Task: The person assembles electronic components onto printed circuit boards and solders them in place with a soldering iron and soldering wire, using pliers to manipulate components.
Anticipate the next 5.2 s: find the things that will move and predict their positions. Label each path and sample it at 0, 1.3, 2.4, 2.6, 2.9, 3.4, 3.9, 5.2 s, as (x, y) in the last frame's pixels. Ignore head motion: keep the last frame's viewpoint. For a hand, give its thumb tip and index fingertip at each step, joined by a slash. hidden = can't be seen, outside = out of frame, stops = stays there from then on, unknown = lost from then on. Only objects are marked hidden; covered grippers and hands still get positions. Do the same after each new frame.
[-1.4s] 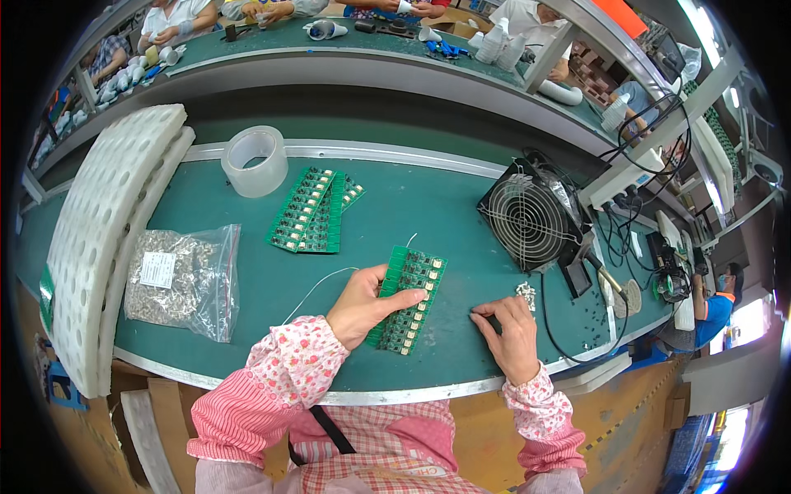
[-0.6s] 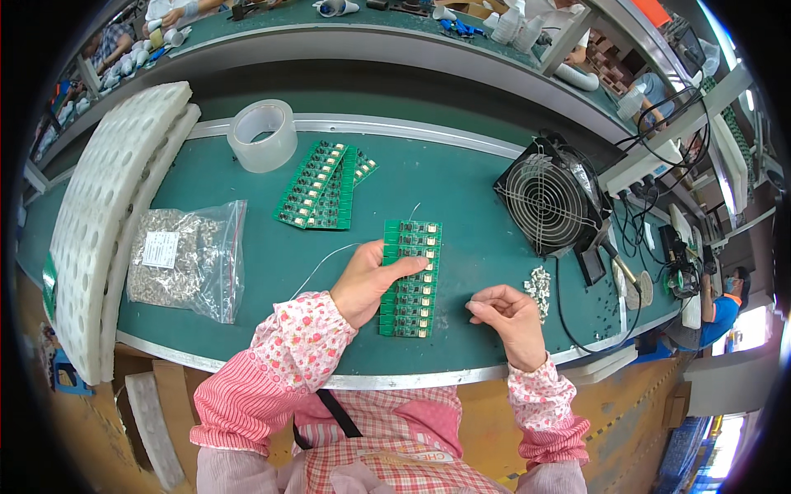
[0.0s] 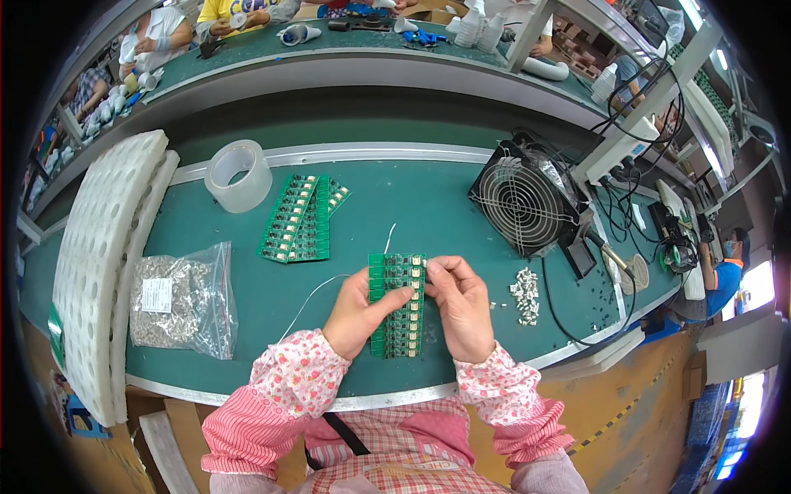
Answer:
small white connector: (493, 305) (491, 298) (427, 282) (428, 283) (427, 280) hidden hidden hidden
small white connector: (504, 305) (504, 305) (504, 305) (504, 305) (504, 305) (503, 302) (431, 289) (428, 292)
left hand: (411, 289)/(412, 274) (413, 294)/(409, 283) (421, 304)/(413, 286) (420, 305)/(414, 288) (420, 302)/(410, 287) (416, 293)/(410, 278) (421, 294)/(415, 281) (427, 310)/(414, 280)
right hand: (433, 267)/(428, 267) (496, 309)/(499, 302) (429, 287)/(431, 285) (428, 288)/(427, 287) (429, 283)/(430, 282) (508, 313)/(512, 303) (438, 293)/(436, 289) (431, 296)/(430, 295)

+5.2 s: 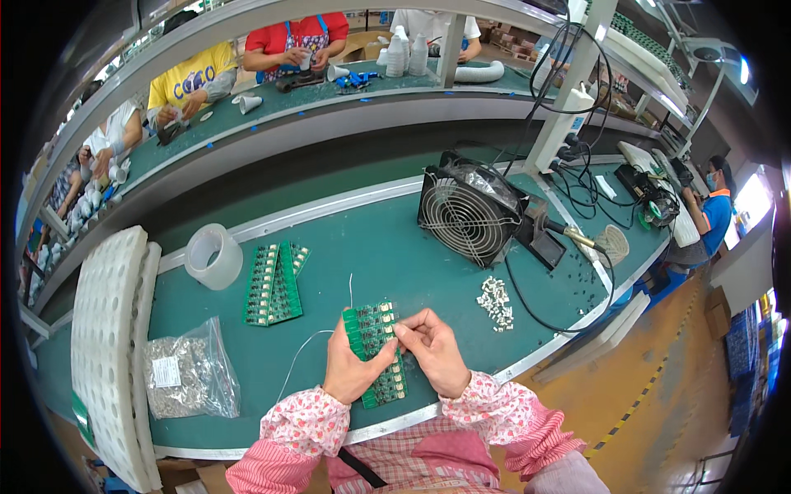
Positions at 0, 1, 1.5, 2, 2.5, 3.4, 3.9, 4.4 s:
small white connector: hidden hidden hidden hidden (453, 303) (450, 317) (425, 325) (406, 339)
right hand: (399, 328)/(400, 327) (473, 320)/(479, 303) (467, 305)/(471, 291) (452, 301)/(460, 297) (458, 310)/(459, 303) (453, 321)/(449, 309) (433, 329)/(428, 319) (411, 339)/(421, 319)

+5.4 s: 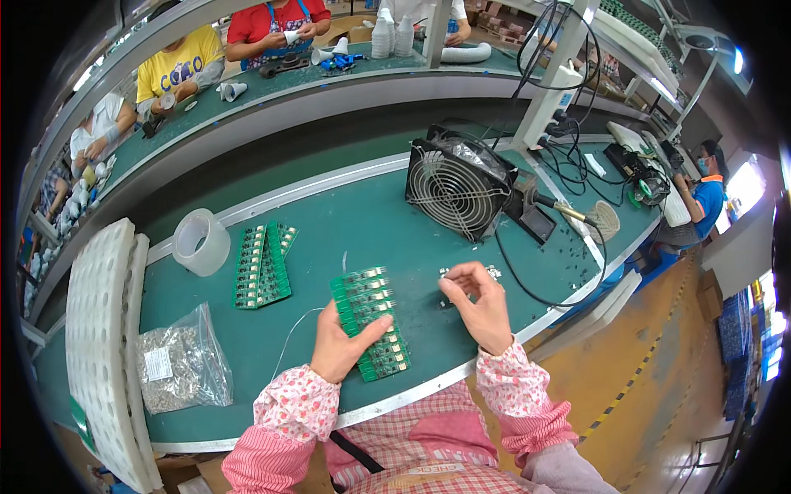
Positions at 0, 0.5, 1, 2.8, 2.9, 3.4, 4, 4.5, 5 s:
green circuit board panel: (372, 324) (364, 313) (365, 314) (360, 307) (361, 308) (363, 310) (366, 313) (370, 317) (361, 302)
small white connector: hidden (444, 301) (392, 304) hidden hidden hidden hidden hidden hidden
left hand: (389, 321)/(378, 299) (377, 308)/(370, 293) (376, 309)/(371, 294) (377, 310)/(369, 294) (377, 311)/(369, 294) (381, 312)/(371, 296) (385, 316)/(375, 299) (388, 322)/(376, 301) (377, 309)/(367, 284)
right hand: (439, 289)/(445, 281) (448, 306)/(453, 300) (397, 305)/(398, 304) (448, 278)/(452, 268) (448, 278)/(452, 269) (405, 308)/(406, 306) (398, 310)/(401, 314) (395, 317)/(400, 316) (427, 309)/(431, 304)

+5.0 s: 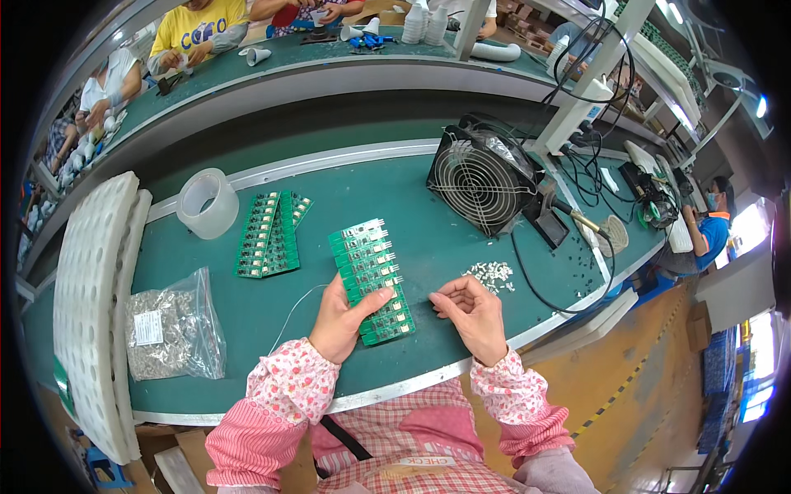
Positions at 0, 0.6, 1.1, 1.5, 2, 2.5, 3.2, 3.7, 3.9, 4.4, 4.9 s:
small white connector: hidden (453, 294) (433, 302) (411, 294) (411, 299) hidden hidden hidden hidden hidden hidden
small white connector: hidden hidden hidden hidden hidden hidden (468, 276) (426, 304) (433, 302) (433, 300) (416, 306)
left hand: (389, 292)/(380, 265) (393, 299)/(381, 270) (404, 312)/(393, 281) (406, 314)/(397, 287) (409, 321)/(400, 296) (392, 297)/(384, 273) (396, 297)/(390, 274) (403, 302)/(396, 276) (405, 304)/(398, 278) stops
right hand: (436, 298)/(441, 293) (464, 290)/(447, 285) (444, 302)/(438, 299) (417, 295)/(414, 296) (414, 303)/(414, 301) (469, 290)/(476, 276) (473, 281)/(480, 274) (434, 308)/(441, 301) (442, 305)/(446, 300) (440, 307)/(442, 301) (423, 306)/(420, 306)

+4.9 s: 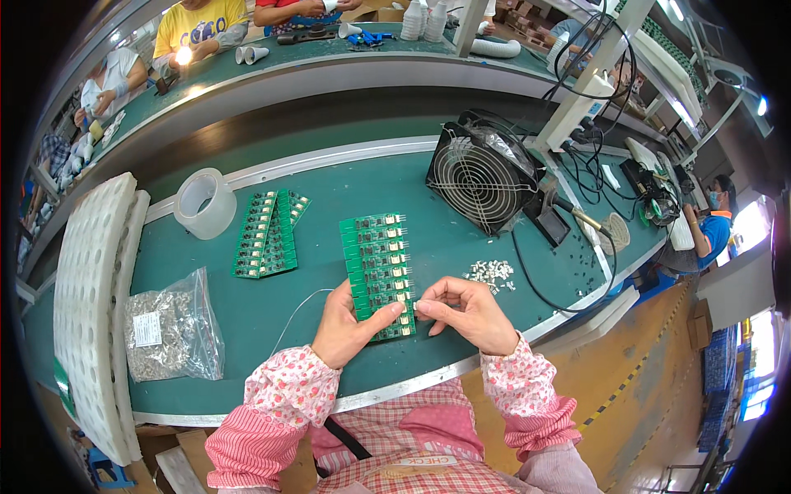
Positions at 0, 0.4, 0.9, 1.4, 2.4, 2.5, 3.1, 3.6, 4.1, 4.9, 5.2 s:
green circuit board panel: (378, 278) (380, 279) (378, 284) (388, 289) (387, 283) (385, 281) (379, 276) (379, 278) (384, 284) (372, 273) (363, 266)
small white connector: hidden hidden hidden hidden (444, 303) (441, 304) (431, 317) (414, 319) (415, 324) hidden hidden
left hand: (400, 307)/(394, 282) (399, 310)/(394, 285) (404, 322)/(400, 289) (409, 331)/(409, 294) (411, 323)/(409, 289) (409, 319)/(406, 285) (403, 306)/(397, 277) (406, 313)/(397, 285) (408, 320)/(402, 290) (398, 303)/(389, 279) (393, 294)/(383, 272)
right hand: (422, 306)/(420, 305) (417, 308)/(417, 310) (449, 298)/(459, 280) (474, 288)/(479, 282) (452, 302)/(451, 298) (446, 309)/(450, 302) (441, 327)/(441, 320) (421, 320)/(418, 317) (419, 326)/(423, 325) (477, 279)/(477, 264) (440, 306)/(440, 298)

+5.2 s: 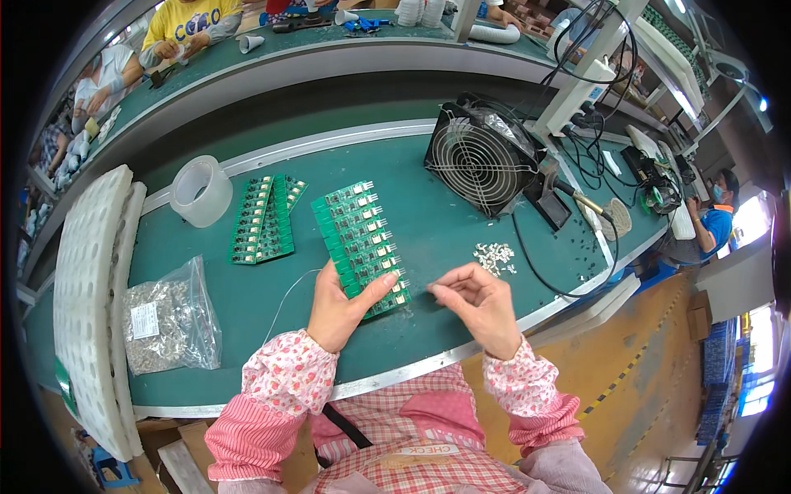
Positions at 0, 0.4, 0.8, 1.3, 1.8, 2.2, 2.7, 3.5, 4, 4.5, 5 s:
green circuit board panel: (361, 249) (352, 250) (355, 252) (350, 253) (349, 252) (394, 284) (395, 305) (396, 305) (398, 317) (397, 339) (403, 344)
thin solder wire: (297, 282) (297, 282) (297, 282) (297, 282) (297, 282) (297, 282) (297, 282) (297, 282) (297, 282) (311, 405) (329, 379)
small white connector: (430, 288) (405, 295) (406, 299) (398, 301) hidden hidden hidden hidden hidden hidden hidden
left hand: (392, 278)/(381, 255) (391, 280)/(376, 259) (394, 287)/(378, 262) (390, 291)/(375, 265) (389, 286)/(378, 267) (353, 323)/(345, 274) (340, 307)/(337, 292) (341, 309)/(341, 299) (341, 325)/(341, 315) (343, 360)/(352, 352) (366, 352)/(364, 334)
right hand: (440, 290)/(440, 282) (414, 295)/(408, 296) (412, 299)/(416, 298) (407, 300)/(408, 297) (395, 314)/(389, 297) (439, 310)/(444, 301) (449, 317)/(447, 307) (448, 311)/(449, 298) (452, 320)/(452, 306) (458, 347)/(458, 334) (470, 348)/(471, 334)

